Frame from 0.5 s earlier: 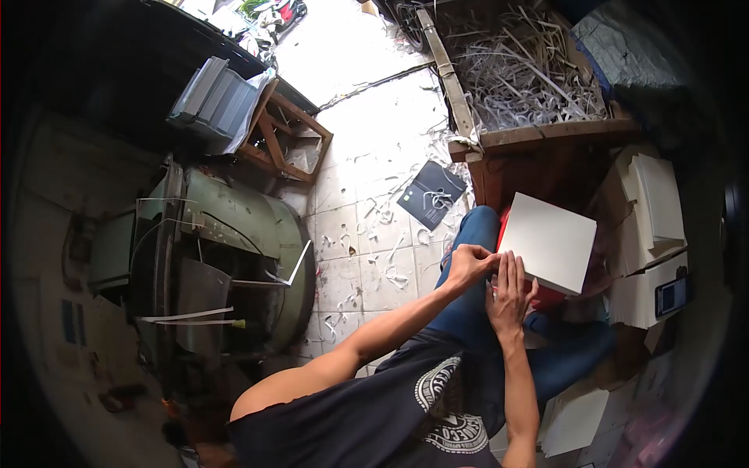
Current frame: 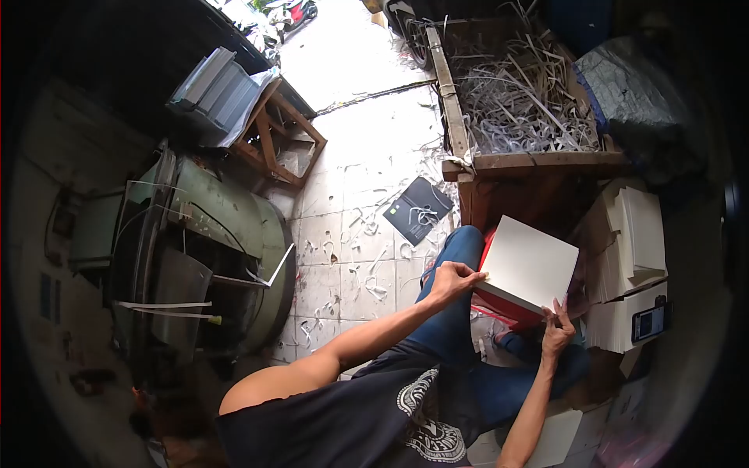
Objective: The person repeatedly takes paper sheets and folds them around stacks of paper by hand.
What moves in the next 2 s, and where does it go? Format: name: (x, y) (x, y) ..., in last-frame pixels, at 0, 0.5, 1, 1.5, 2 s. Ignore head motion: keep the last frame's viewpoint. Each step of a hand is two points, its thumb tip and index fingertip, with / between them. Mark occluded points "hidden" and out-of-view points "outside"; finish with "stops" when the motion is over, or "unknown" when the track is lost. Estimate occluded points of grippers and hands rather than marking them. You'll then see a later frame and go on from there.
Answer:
bundle of white paper sheets: (528, 264) (534, 265) (539, 270) (564, 250) (643, 243)
left hand: (484, 274)/(475, 281) (482, 275)/(476, 279) (488, 276)/(478, 280) (508, 256)/(503, 256) (477, 261)/(476, 271)
right hand: (545, 310)/(554, 301) (551, 302)/(565, 294) (527, 318)/(559, 301) (581, 289)/(562, 289) (640, 254)/(654, 258)

